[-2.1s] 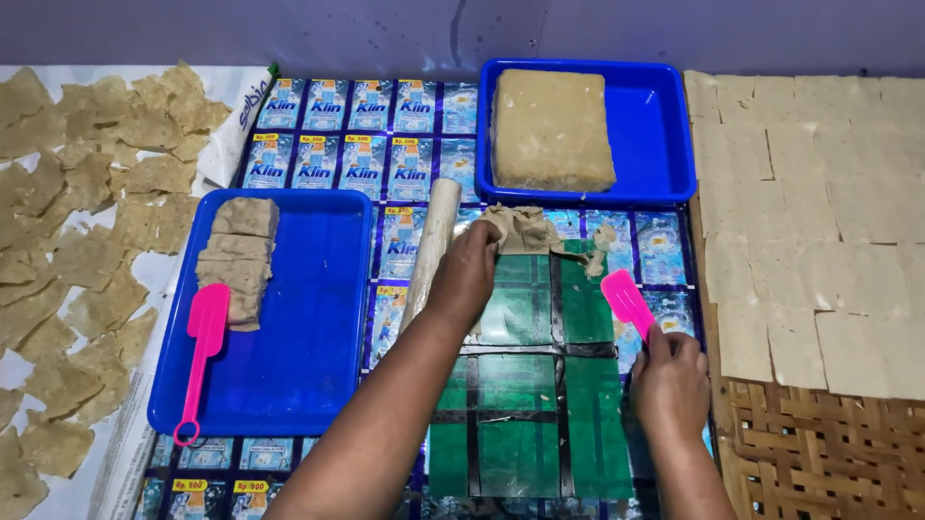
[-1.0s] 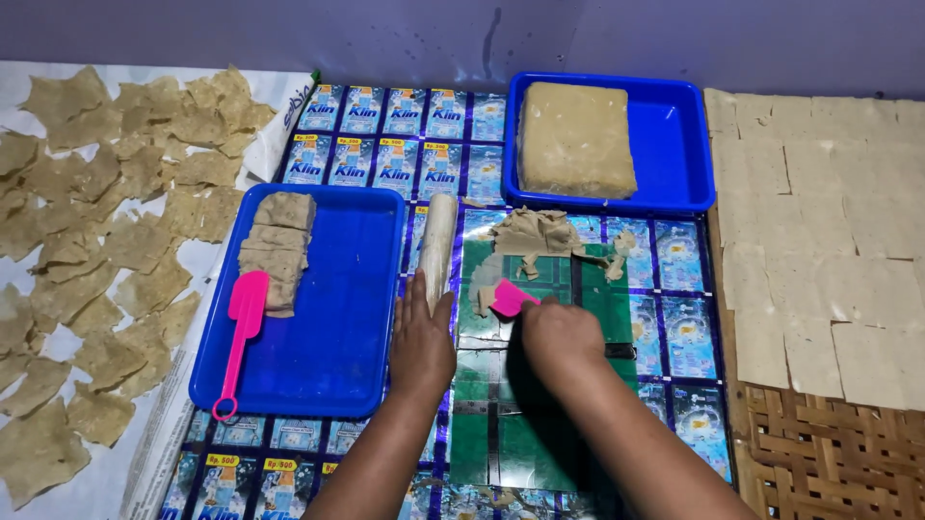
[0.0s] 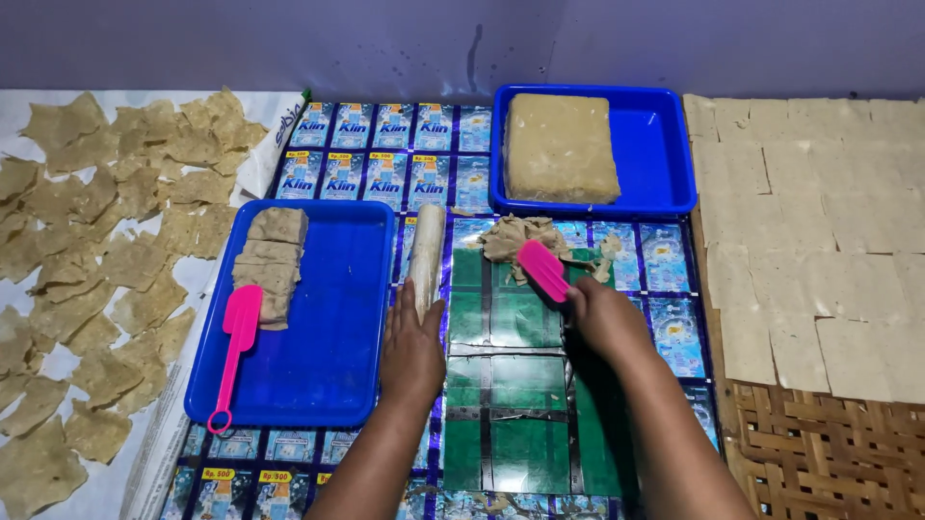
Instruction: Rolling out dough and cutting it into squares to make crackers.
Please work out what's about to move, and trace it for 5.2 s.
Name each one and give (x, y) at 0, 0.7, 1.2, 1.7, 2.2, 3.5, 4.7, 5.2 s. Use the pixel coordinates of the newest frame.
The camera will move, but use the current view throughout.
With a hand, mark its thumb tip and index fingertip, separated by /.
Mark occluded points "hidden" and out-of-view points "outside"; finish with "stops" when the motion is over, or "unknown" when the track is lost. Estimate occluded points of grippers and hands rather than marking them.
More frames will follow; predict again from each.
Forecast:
pink plastic spatula: (561, 289) (670, 295) stops
plastic-wrapped rolling pin: (423, 277) (423, 277) (423, 277) (423, 277) (421, 271) (539, 252) (538, 286) (540, 314)
ragged piece of dough: (520, 240) (520, 240) (527, 235) (526, 245) (526, 260) stops
left hand: (431, 331)/(440, 303) (495, 298)/(485, 255) (514, 248)/(496, 221) (512, 248)/(503, 221) (483, 265)/(470, 231) (504, 235)/(485, 239) (489, 263)/(483, 233) (493, 311)/(481, 277)
right hand: (574, 295)/(572, 295) (610, 276)/(610, 240) (564, 248)/(560, 219) (552, 255)/(561, 237) (583, 271)/(583, 248) (589, 233)/(597, 243) (589, 267)/(587, 236) (592, 311)/(595, 273)

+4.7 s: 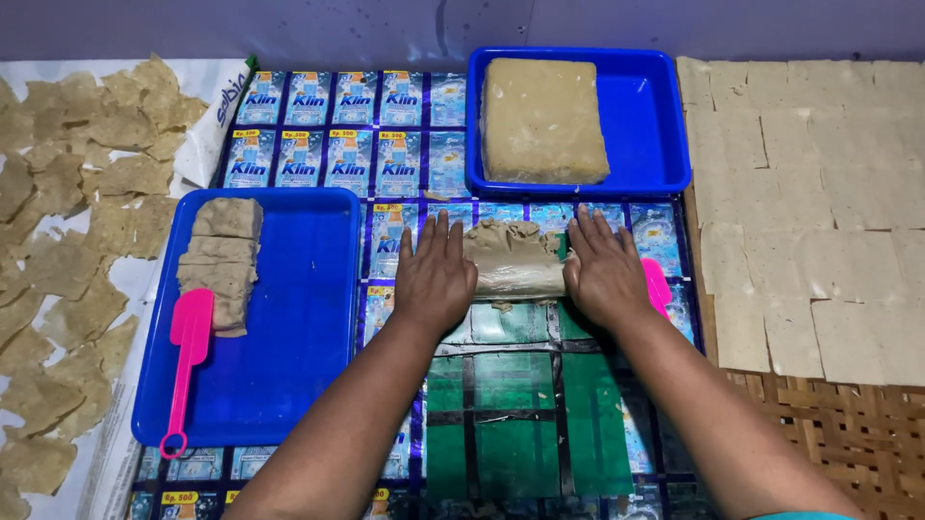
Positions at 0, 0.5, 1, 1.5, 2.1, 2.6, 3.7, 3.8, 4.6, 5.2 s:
plastic-wrapped rolling pin: (519, 282) (522, 317) (512, 283) (508, 273) (512, 332) (509, 285) (495, 338) (496, 339) (499, 286) (497, 274)
left hand: (464, 261)/(457, 226) (469, 316)/(456, 278) (463, 258)/(453, 226) (451, 247)/(444, 209) (460, 350)/(449, 307) (466, 258)/(450, 235) (482, 367)/(450, 328) (482, 366)/(450, 327) (463, 250)/(448, 214) (445, 235)/(439, 198)
right hand: (574, 258)/(571, 223) (578, 309)/(580, 266) (567, 254)/(574, 207) (559, 242)/(558, 196) (554, 348)/(580, 297) (558, 247)/(558, 220) (519, 266)/(510, 247) (499, 276)/(496, 261) (546, 235)/(558, 193) (532, 211)/(546, 163)

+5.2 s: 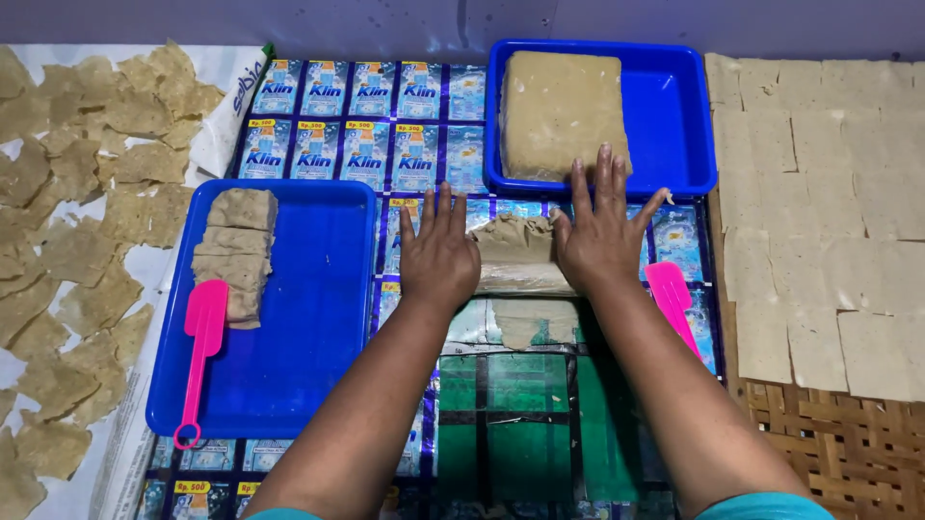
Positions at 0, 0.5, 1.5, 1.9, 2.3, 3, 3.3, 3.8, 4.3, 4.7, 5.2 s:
plastic-wrapped rolling pin: (519, 279) (512, 314) (621, 242) (616, 246) (590, 265) (528, 294) (529, 328) (528, 276) (526, 281) (524, 313) (535, 326)
left hand: (466, 235)/(460, 196) (463, 302)/(456, 261) (565, 391)/(560, 335) (592, 411)/(573, 340) (516, 324)/(509, 279) (492, 283)/(481, 244) (488, 346)/(478, 300) (487, 238)/(470, 201) (479, 259)/(468, 218) (479, 324)/(470, 285) (488, 353)/(471, 307)
right hand: (558, 213)/(576, 163) (543, 323)/(545, 264) (639, 318)/(670, 269) (634, 324)/(664, 274) (626, 330)/(644, 276) (564, 280)/(582, 234) (566, 331)/(592, 280) (565, 222)/(579, 176) (569, 240)/(578, 193) (567, 300)/(589, 255) (643, 304)/(644, 280)

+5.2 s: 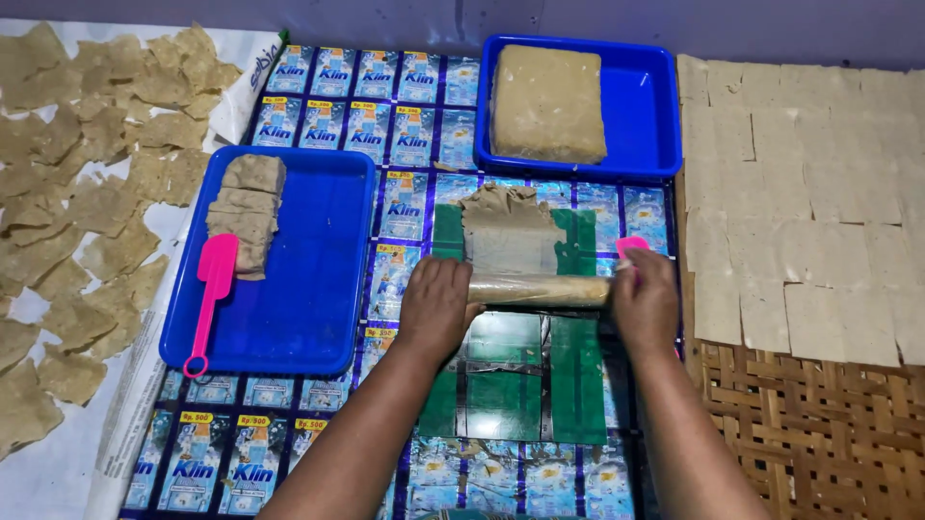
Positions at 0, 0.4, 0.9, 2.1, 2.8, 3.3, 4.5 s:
pink plastic spatula: (636, 263) (636, 297) (534, 356) (500, 286) (417, 329) (417, 296) (550, 231)
plastic-wrapped rolling pin: (523, 289) (462, 256) (404, 241) stops
left hand: (480, 313)/(466, 269) (442, 318)/(410, 296) (405, 308)/(389, 275) stops
right hand: (620, 274)/(622, 254) (624, 288)/(646, 284) (538, 342)/(551, 333) (536, 279)/(551, 277) (469, 323)/(482, 316) (468, 297)/(482, 289) (565, 239)/(564, 237)

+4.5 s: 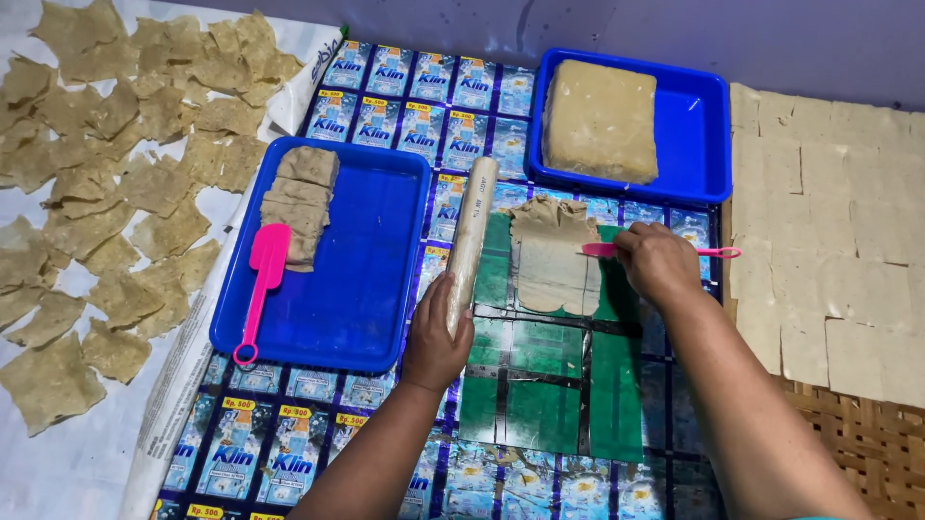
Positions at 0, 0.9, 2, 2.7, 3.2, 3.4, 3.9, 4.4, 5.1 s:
pink plastic spatula: (653, 251) (580, 234) (628, 287) (626, 319) (624, 340) (627, 319) (634, 285) (605, 348) (568, 354)
small dough scrap: hidden hidden hidden hidden hidden hidden hidden (550, 304) (529, 307)
right hand: (623, 254)/(621, 251) (548, 241)/(548, 237) (594, 297)/(597, 295) (610, 301)/(605, 278) (611, 337)/(605, 327) (610, 310)/(608, 303) (631, 279)/(633, 280) (586, 342)/(593, 347) (560, 357)/(567, 351)

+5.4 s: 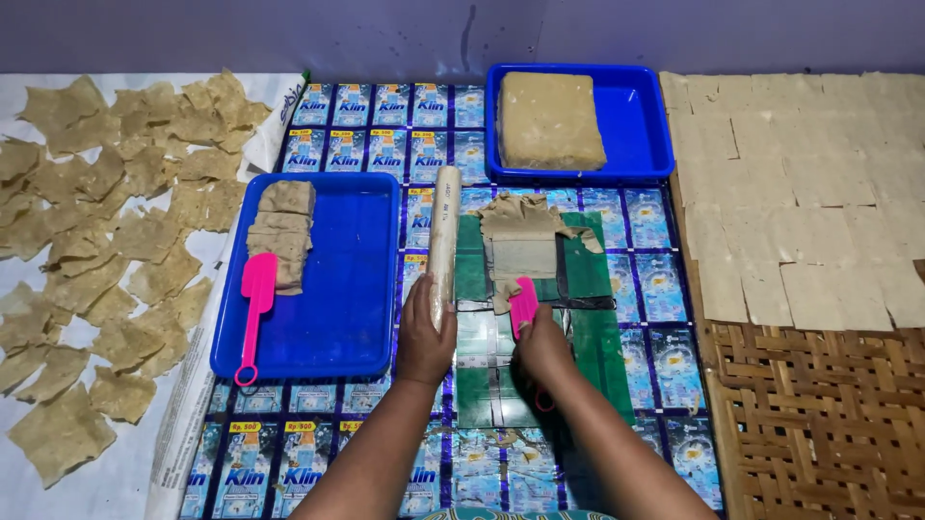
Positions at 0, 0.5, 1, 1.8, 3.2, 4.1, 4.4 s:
pink plastic spatula: (529, 328) (550, 349) (606, 307) (607, 296) (597, 283) stops
plastic-wrapped rolling pin: (442, 248) (444, 251) (464, 256) stops
thin dough square: (523, 259) (523, 259) (523, 259) (548, 258) (570, 285) outside outside
small dough scrap: (504, 295) (508, 320) hidden hidden hidden (566, 306) (566, 306)
left hand: (451, 307)/(433, 277) (451, 313)/(448, 285) (539, 335)/(545, 298) (561, 298)/(548, 256) (549, 256)/(546, 255) (836, 424)/(831, 411) (834, 437)/(826, 411)
right hand: (521, 331)/(527, 323) (543, 361)/(532, 345) (610, 318)/(595, 311) (622, 289)/(611, 303) (640, 282)/(603, 279) outside outside

